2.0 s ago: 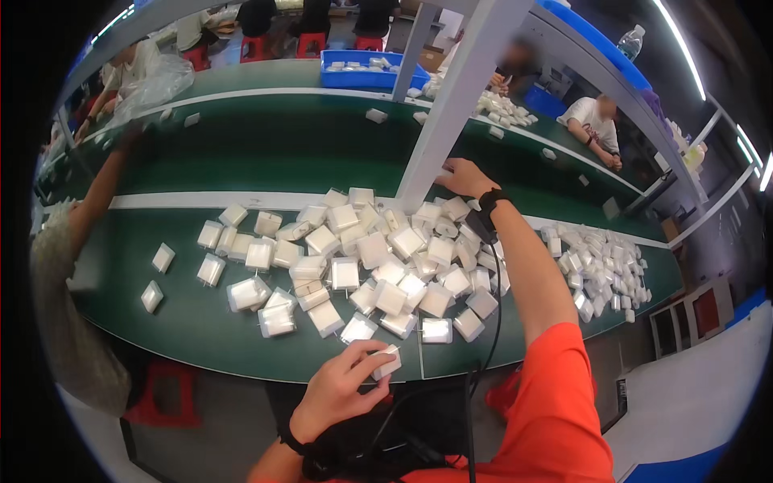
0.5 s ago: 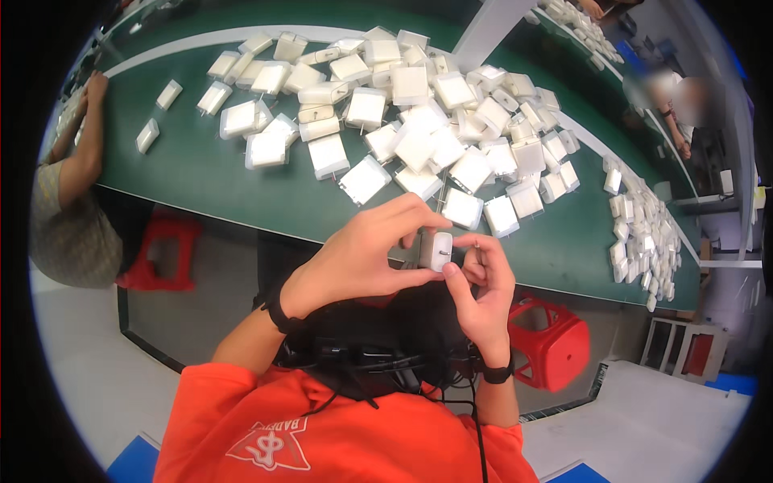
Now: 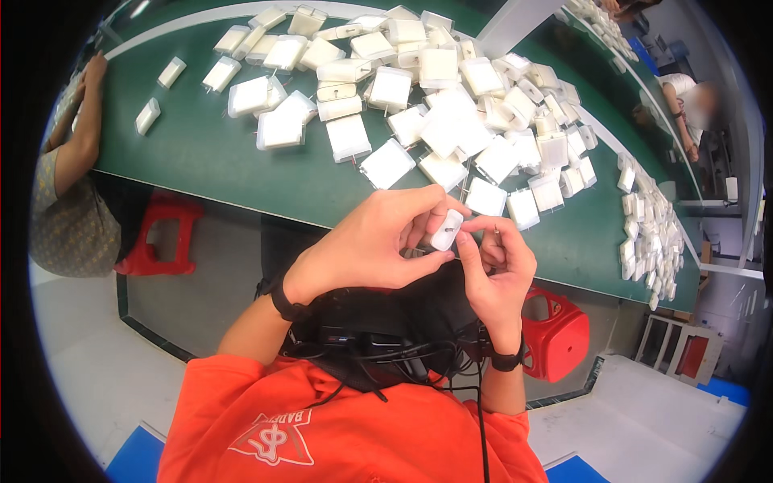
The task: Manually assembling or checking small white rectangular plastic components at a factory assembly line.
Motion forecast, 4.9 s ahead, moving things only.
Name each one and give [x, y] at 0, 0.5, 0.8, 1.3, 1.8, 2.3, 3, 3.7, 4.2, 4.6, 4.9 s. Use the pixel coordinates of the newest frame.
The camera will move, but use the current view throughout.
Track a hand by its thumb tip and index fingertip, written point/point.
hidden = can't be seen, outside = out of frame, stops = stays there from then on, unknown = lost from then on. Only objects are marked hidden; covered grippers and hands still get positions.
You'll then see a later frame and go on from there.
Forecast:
white rectangular plastic component: [447, 229] [446, 224] [448, 231] [446, 244] [449, 229] [454, 232] [449, 237] [448, 241] [457, 243] [450, 235] [451, 240]
thin metal pick tool: hidden hidden hidden hidden [461, 260] [479, 250] [505, 236] hidden hidden hidden [517, 231]
left hand: [441, 254]/[441, 225] [440, 253]/[432, 221] [437, 251]/[427, 227] [433, 253]/[426, 240] [434, 251]/[436, 232] [444, 256]/[424, 235] [439, 257]/[432, 229] [441, 268]/[454, 211] [445, 264]/[458, 202] [442, 258]/[464, 212] [438, 257]/[468, 215]
right hand: [459, 236]/[466, 224] [456, 230]/[461, 214] [462, 228]/[469, 219] [458, 234]/[464, 226] [442, 254]/[446, 243] [449, 263]/[455, 254] [470, 225]/[481, 216] [453, 230]/[460, 227] [464, 215]/[466, 213] [518, 219]/[501, 219] [523, 226]/[514, 221]

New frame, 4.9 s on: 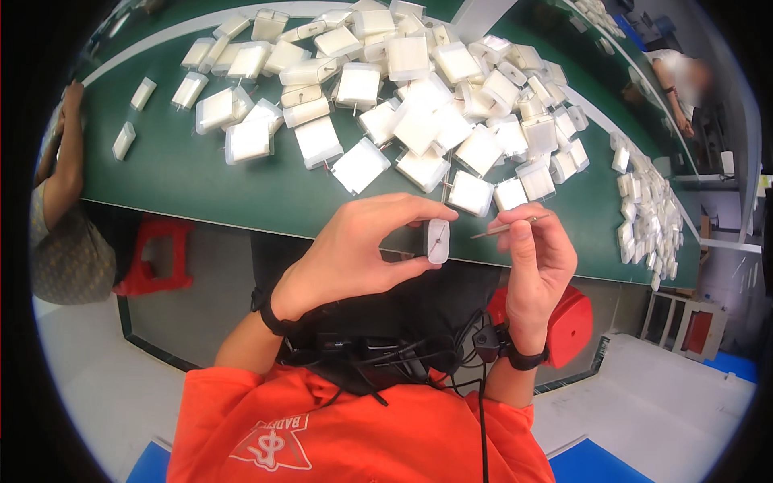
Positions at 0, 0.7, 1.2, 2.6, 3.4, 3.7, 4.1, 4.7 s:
thin metal pick tool: [505, 227] [491, 221] [492, 222] hidden hidden [492, 247] [512, 203] [493, 231]
right hand: [512, 222]/[502, 216] [488, 214]/[489, 213] [487, 216]/[484, 214] [446, 268]/[460, 248] [449, 265]/[465, 249] [456, 244]/[466, 233] [480, 223]/[484, 217] [488, 228]/[488, 222]

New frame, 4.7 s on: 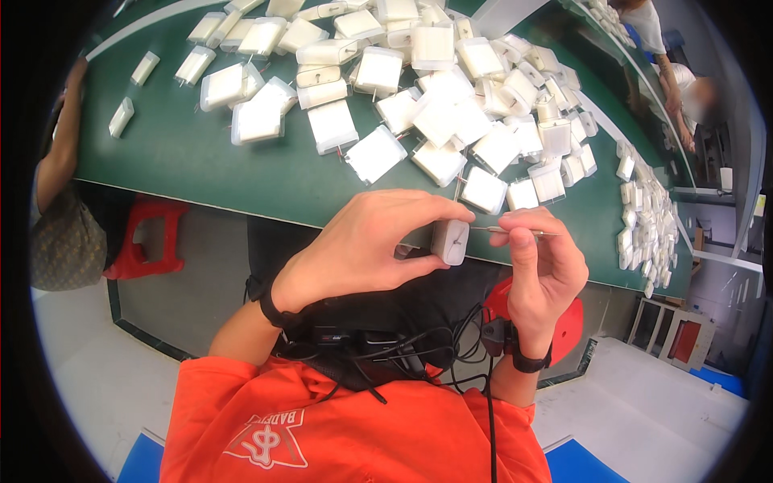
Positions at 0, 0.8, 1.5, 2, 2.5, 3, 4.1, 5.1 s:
thin metal pick tool: [507, 231] [505, 226] [506, 229] [524, 222] [519, 210] [515, 200] [504, 223] hidden
left hand: [427, 257]/[468, 216] [429, 259]/[466, 219] [429, 259]/[464, 218] [435, 255]/[468, 215] [441, 260]/[458, 210] [435, 261]/[461, 210] [436, 258]/[464, 218] [433, 250]/[453, 208]
right hand: [503, 226]/[503, 221] [496, 221]/[493, 217] [490, 222]/[487, 219] [503, 234]/[508, 234] [458, 231]/[467, 225] [505, 206]/[502, 201] [495, 216]/[491, 217] [572, 191]/[551, 199]

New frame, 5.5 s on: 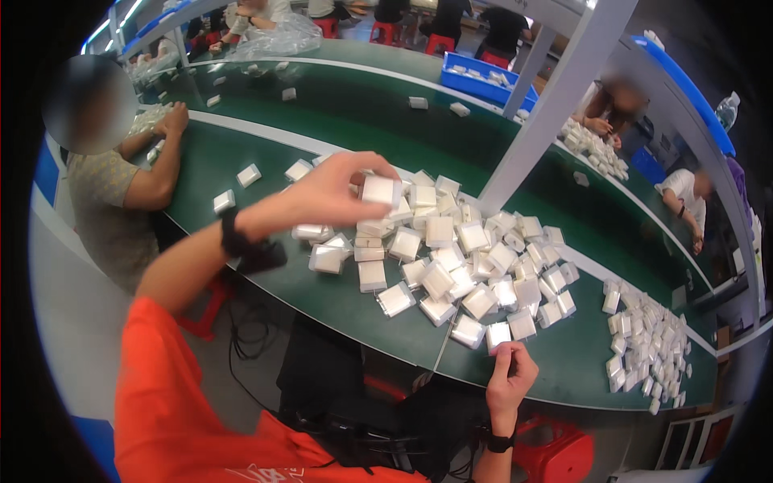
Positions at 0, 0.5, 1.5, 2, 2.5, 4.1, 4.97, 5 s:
white rectangular plastic component: [380, 192] [406, 136] stops
white rectangular plastic component: [355, 179] [355, 179] [433, 350] [452, 353] [449, 354] [447, 357] stops
left hand: [384, 217]/[394, 189] [375, 131]/[376, 113] [427, 363]/[424, 339] [441, 371]/[454, 335] [440, 371]/[460, 336] [441, 371]/[451, 341] [437, 374]/[456, 346] [436, 373]/[456, 346]
right hand: [505, 345]/[496, 354] [496, 347]/[491, 353] [442, 364]/[461, 346] [454, 370]/[475, 343] [463, 359]/[467, 345] [457, 361]/[466, 356] stops

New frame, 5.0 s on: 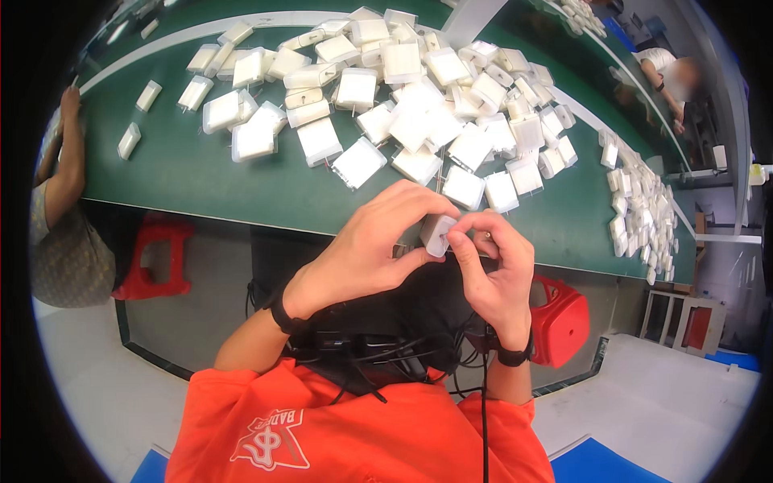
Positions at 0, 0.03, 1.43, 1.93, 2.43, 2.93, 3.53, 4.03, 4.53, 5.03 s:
right hand: [453, 233]/[462, 229] [453, 233]/[461, 230] [496, 221]/[490, 215] [489, 215]/[485, 213] [490, 216]/[487, 213] [487, 212]/[484, 213] [503, 185]/[497, 198] [454, 250]/[468, 237] [459, 218]/[470, 212] [462, 228]/[460, 218]

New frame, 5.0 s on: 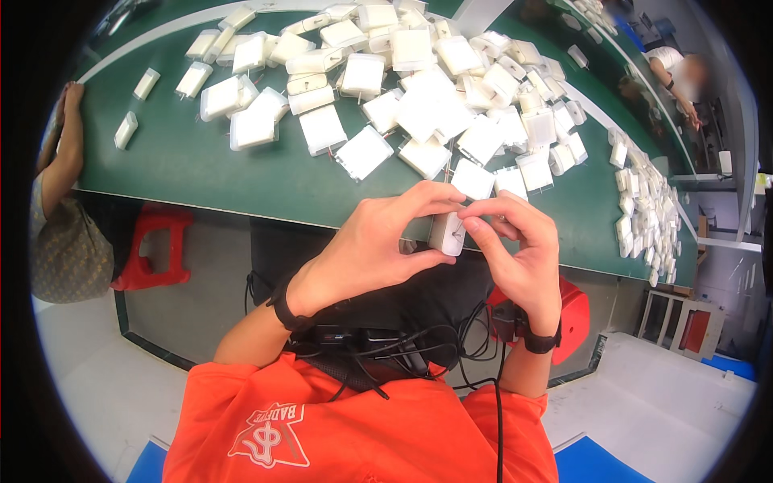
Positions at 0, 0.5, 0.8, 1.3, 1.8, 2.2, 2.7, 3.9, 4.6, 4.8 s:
thin metal pick tool: hidden hidden hidden [507, 220] [501, 219] [477, 217] hidden [508, 219] [495, 217] [493, 217]
left hand: [445, 259]/[457, 197] [448, 260]/[465, 204] [450, 262]/[464, 212] [445, 261]/[462, 213] stops
right hand: [471, 223]/[470, 213] [478, 215]/[482, 207] [497, 204]/[491, 203] [502, 209]/[499, 206] [493, 210]/[493, 208] [476, 195]/[477, 201] [492, 236]/[502, 235] [511, 208]/[502, 208] [486, 212]/[486, 207] [483, 215]/[484, 210]

